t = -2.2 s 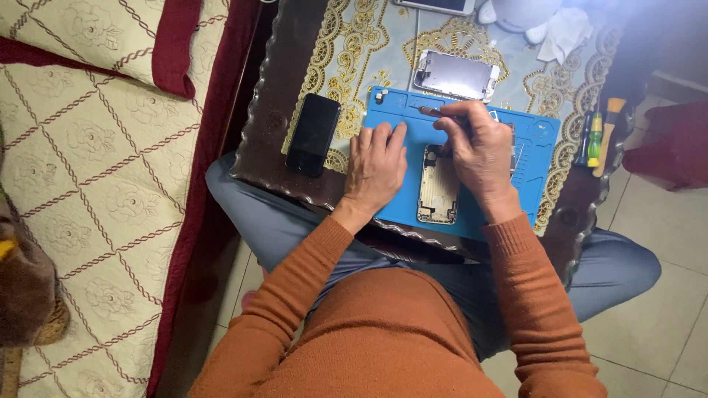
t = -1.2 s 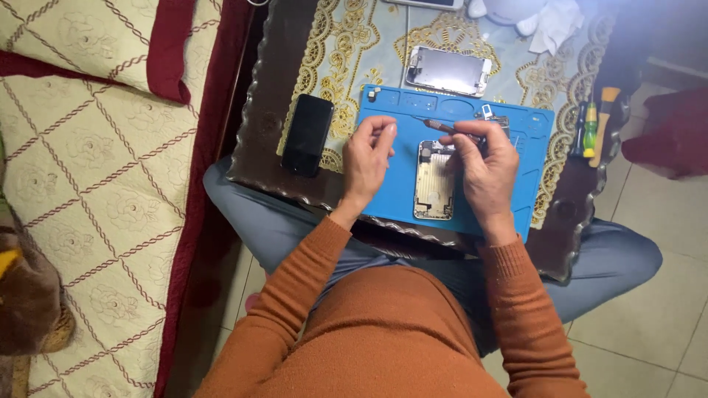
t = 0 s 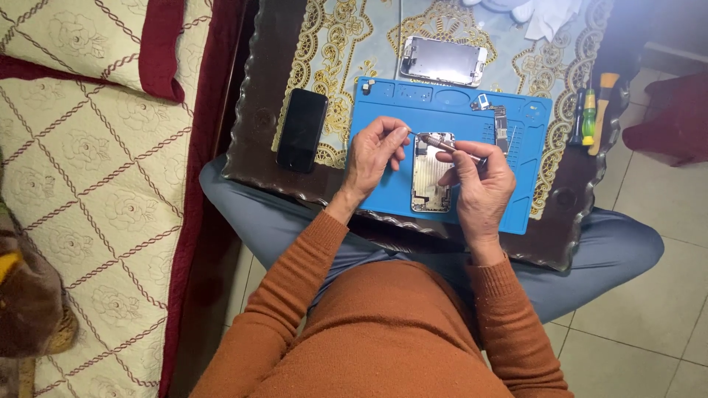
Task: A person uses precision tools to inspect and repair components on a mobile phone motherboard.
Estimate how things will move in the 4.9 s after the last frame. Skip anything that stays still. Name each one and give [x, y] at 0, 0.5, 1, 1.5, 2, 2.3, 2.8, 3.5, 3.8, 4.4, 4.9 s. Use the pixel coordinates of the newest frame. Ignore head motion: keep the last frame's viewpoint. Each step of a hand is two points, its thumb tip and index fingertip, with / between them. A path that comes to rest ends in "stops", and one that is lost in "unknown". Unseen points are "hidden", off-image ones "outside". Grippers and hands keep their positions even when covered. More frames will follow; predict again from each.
metal precision screwdriver: [454, 149] [454, 151] [453, 152] [453, 152] [473, 147] [469, 139] [463, 136] [460, 137] [460, 137] [443, 132] [445, 130]
left hand: [404, 129]/[407, 131] [400, 129]/[406, 136] [402, 131]/[406, 138] [404, 132]/[408, 141] [414, 148]/[418, 142] [415, 153]/[421, 146] stops
right hand: [455, 151]/[457, 144] [459, 152]/[458, 148] [456, 151]/[453, 147] [457, 154]/[455, 151] [475, 145]/[476, 146] [468, 138]/[472, 138] [463, 133]/[468, 135] [460, 133]/[465, 136] [459, 133]/[464, 136] [446, 126]/[456, 125] [458, 117]/[468, 125]

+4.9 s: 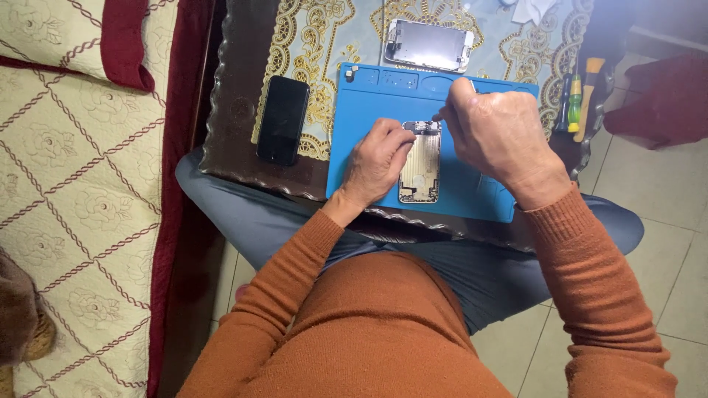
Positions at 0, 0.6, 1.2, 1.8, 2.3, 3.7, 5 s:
metal precision screwdriver: [439, 116] [439, 118] [443, 121] [522, 168] [517, 167] [508, 163] [508, 163]
left hand: [409, 145]/[414, 138] [407, 144]/[413, 139] [407, 144]/[412, 139] [411, 182]/[412, 167] [409, 186]/[403, 170] [416, 150]/[410, 120] [409, 145]/[395, 132]
right hand: [452, 102]/[463, 110] [448, 107]/[468, 112] [454, 114]/[473, 115] [517, 186]/[519, 166] [500, 188]/[515, 164] [493, 188]/[501, 171] [494, 189]/[503, 172]

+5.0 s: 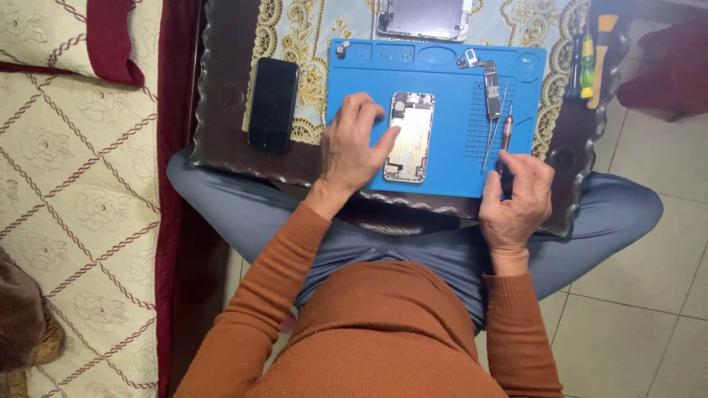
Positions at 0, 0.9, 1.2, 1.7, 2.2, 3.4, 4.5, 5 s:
phone motherboard: [491, 90] [491, 90] [491, 90] [491, 90] [491, 90] [491, 91] [414, 121] [416, 113]
left hand: [399, 127]/[383, 114] [401, 135]/[386, 108] [429, 169]/[413, 118] [392, 164]/[425, 117] [382, 153]/[365, 110] stops
right hand: [491, 170]/[499, 151] [491, 169]/[499, 151] [491, 170]/[498, 150] [492, 171]/[499, 152] [488, 170]/[499, 151] [491, 115]/[510, 116] [422, 131]/[430, 117] [431, 120]/[441, 107]

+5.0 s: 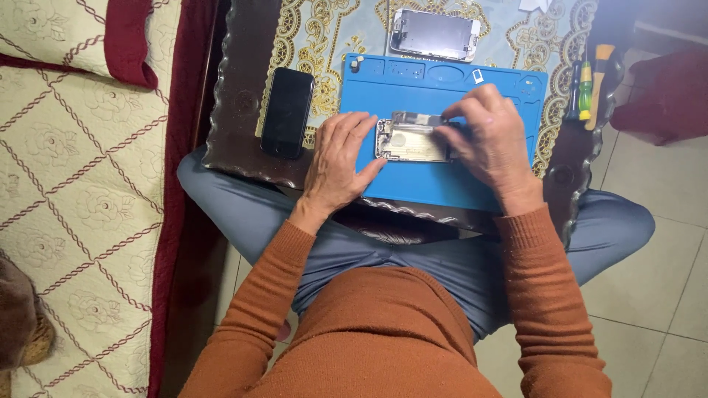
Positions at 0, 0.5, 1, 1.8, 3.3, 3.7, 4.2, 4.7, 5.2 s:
phone motherboard: [424, 122] [441, 110] [421, 120] [417, 124] [432, 123] [425, 124] [426, 125] stops
left hand: [386, 159]/[377, 116] [385, 154]/[380, 145] [380, 153]/[387, 148] [379, 155]/[389, 151] [412, 123]/[410, 127] [401, 133]/[400, 126] [404, 129]/[398, 131] [407, 123]/[398, 132] [422, 122]/[413, 126]
right hand: [437, 129]/[448, 116] [451, 120]/[468, 111] [432, 129]/[445, 118] [433, 130]/[438, 121] [449, 154]/[444, 149] [428, 154]/[431, 136] [426, 161]/[432, 137] [423, 164]/[430, 137] [435, 169]/[439, 143]

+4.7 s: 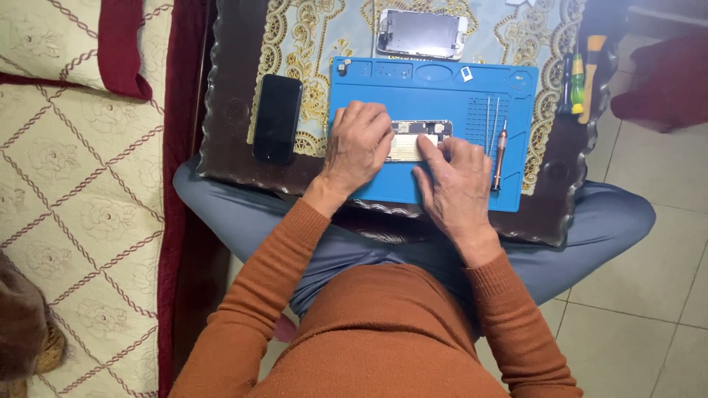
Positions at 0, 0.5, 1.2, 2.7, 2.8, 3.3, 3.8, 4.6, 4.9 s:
metal precision screwdriver: [500, 157] [500, 157] [500, 157] [506, 148] [507, 148] [510, 150] [513, 149] [517, 157] [522, 161]
left hand: [394, 127]/[385, 136] [409, 125]/[401, 130] [405, 158]/[411, 153] [402, 160]/[392, 123] [405, 159]/[392, 123] [403, 155]/[393, 123] [402, 158]/[398, 118] [392, 116]/[380, 89] [388, 103]/[372, 75]
right hand: [413, 167]/[418, 139] [425, 172]/[427, 146] [496, 170]/[499, 160] [525, 170]/[527, 163] [526, 169]/[527, 163] [517, 168]/[523, 162] [515, 165]/[518, 159] stops

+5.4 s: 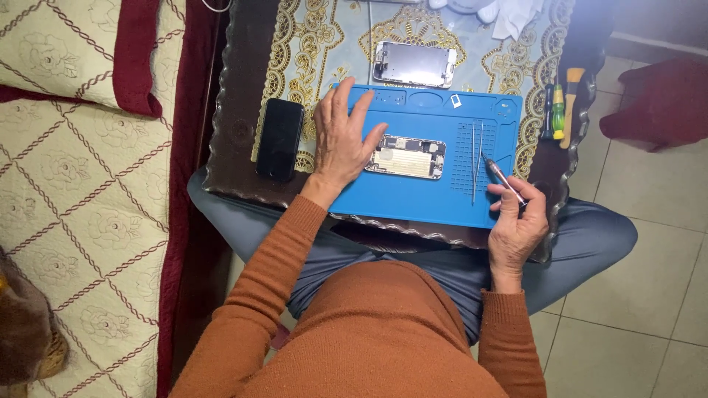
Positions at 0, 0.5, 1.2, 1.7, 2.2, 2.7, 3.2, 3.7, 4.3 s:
metal precision screwdriver: [501, 179] [501, 179] [485, 154] [423, 119] [411, 114] [431, 138] [433, 145] [435, 150] [435, 151]
left hand: [386, 122]/[372, 94] [393, 129]/[382, 92] [394, 132]/[380, 101] [387, 128]/[373, 101] [385, 126]/[374, 105] [382, 115]/[387, 114] [390, 118]/[397, 127] stops
right hand: [508, 184]/[508, 178] [507, 185]/[509, 178] [493, 159]/[493, 150] [425, 131]/[419, 117] [418, 126]/[408, 114] [447, 156]/[440, 141] [448, 162]/[444, 149] [449, 164]/[447, 151] [447, 164]/[442, 154]

